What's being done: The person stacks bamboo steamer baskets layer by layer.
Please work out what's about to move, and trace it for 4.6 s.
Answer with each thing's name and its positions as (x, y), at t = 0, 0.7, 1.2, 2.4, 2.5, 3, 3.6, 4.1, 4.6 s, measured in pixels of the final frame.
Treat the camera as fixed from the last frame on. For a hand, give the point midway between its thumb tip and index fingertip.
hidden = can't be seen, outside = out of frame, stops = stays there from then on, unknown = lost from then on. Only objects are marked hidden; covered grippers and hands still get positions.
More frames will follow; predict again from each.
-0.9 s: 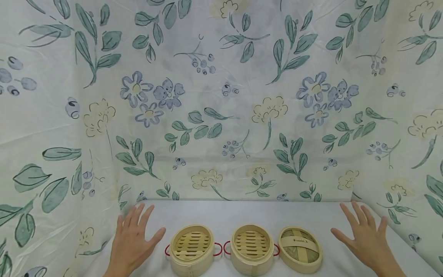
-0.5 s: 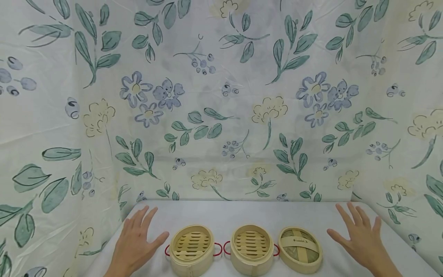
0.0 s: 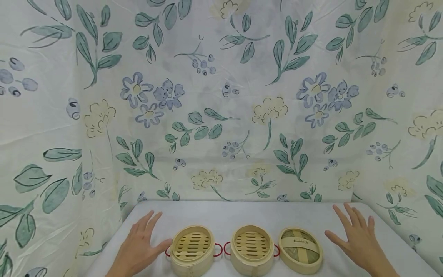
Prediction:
left hand: (157, 223) (162, 230) (168, 236) (175, 242) stops
right hand: (316, 216) (311, 219) (306, 222) (292, 227) (291, 227) (282, 232) (272, 236) (265, 238) (259, 241)

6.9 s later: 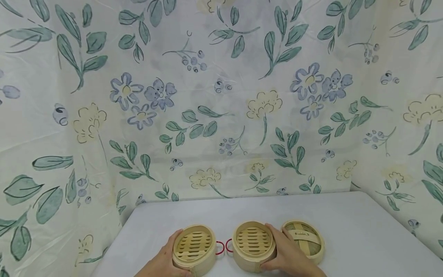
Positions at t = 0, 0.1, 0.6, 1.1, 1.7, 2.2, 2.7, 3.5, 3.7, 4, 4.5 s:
bamboo steamer basket with red handles: (254, 246) (254, 246) (254, 244) (254, 242) (252, 241) (248, 238) (241, 234) (226, 226) (222, 226) (215, 226) (201, 230)
right hand: (250, 240) (250, 240) (250, 238) (251, 236) (249, 235) (245, 234) (239, 229) (224, 222) (221, 221) (214, 220) (200, 224)

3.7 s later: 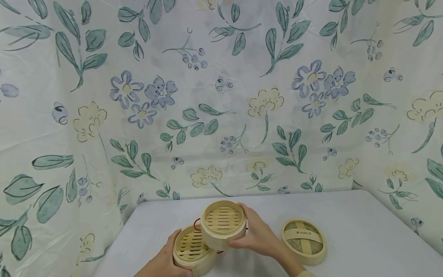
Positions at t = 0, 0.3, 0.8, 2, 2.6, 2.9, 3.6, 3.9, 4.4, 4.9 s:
bamboo steamer basket with red handles: (223, 225) (216, 225) (202, 229) (191, 237) stops
right hand: (222, 220) (215, 219) (201, 223) (190, 231) (191, 232) (191, 232) (199, 234) (205, 235) (213, 237) (222, 237)

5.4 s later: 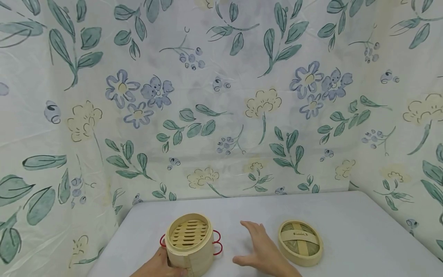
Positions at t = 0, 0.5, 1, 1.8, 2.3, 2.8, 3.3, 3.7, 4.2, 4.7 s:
right hand: (225, 237) (236, 234) (243, 235) (256, 234) (266, 232) (278, 228) (281, 231) (280, 236) stops

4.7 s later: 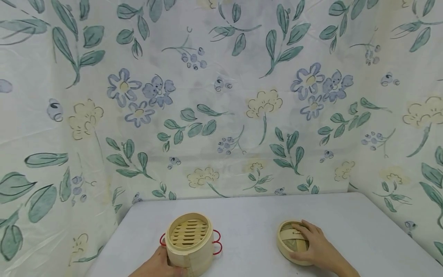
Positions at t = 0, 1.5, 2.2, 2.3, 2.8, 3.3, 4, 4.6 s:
woven bamboo steamer lid: (299, 242) (290, 233) (276, 228) (275, 227) (264, 225) (254, 226) (246, 223) (239, 217)
right hand: (278, 236) (269, 227) (256, 223) (255, 222) (245, 223) (236, 225) (228, 221) (222, 214)

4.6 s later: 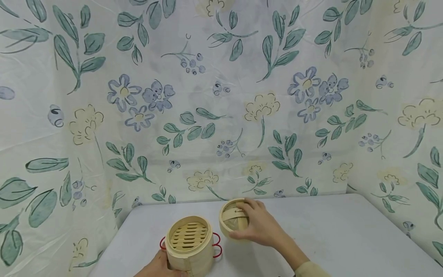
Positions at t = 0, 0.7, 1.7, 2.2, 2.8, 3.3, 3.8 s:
woven bamboo steamer lid: (238, 219) (225, 212) (196, 214) (186, 221) (184, 229) stops
right hand: (221, 217) (210, 207) (182, 209) (169, 218) (167, 226) stops

